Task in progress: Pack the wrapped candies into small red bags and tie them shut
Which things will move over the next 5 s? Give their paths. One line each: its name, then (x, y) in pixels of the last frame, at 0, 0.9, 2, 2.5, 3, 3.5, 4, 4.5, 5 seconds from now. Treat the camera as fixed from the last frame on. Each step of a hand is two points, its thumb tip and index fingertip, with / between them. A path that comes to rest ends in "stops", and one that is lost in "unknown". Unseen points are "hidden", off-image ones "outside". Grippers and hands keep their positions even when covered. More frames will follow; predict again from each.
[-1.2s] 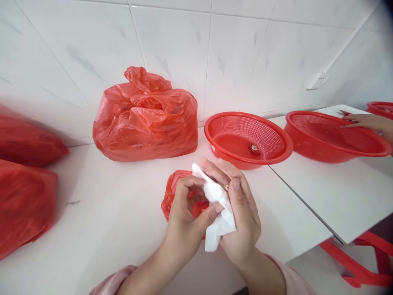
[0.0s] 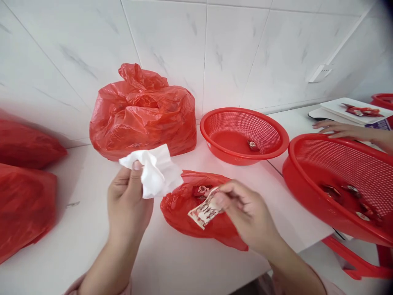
white tissue: (155, 170) (145, 180) hidden (138, 184) (147, 186) (139, 186) (133, 186) stops
cream and red candy packet: (206, 210) (193, 192) (193, 192) (193, 192) (193, 192) (193, 192) (193, 192) (205, 206) hidden
small red plastic bag: (203, 211) (203, 211) (203, 211) (203, 211) (203, 211) (203, 211) (206, 203) (205, 210) (217, 227)
dark red candy with white label: (252, 145) hidden hidden (207, 194) (206, 200) (206, 200) (206, 200) hidden hidden
red plastic colander basket: (344, 187) (344, 187) (344, 187) (344, 187) (376, 193) (259, 138) stops
left hand: (148, 164)/(157, 161) (151, 169)/(143, 162) unknown

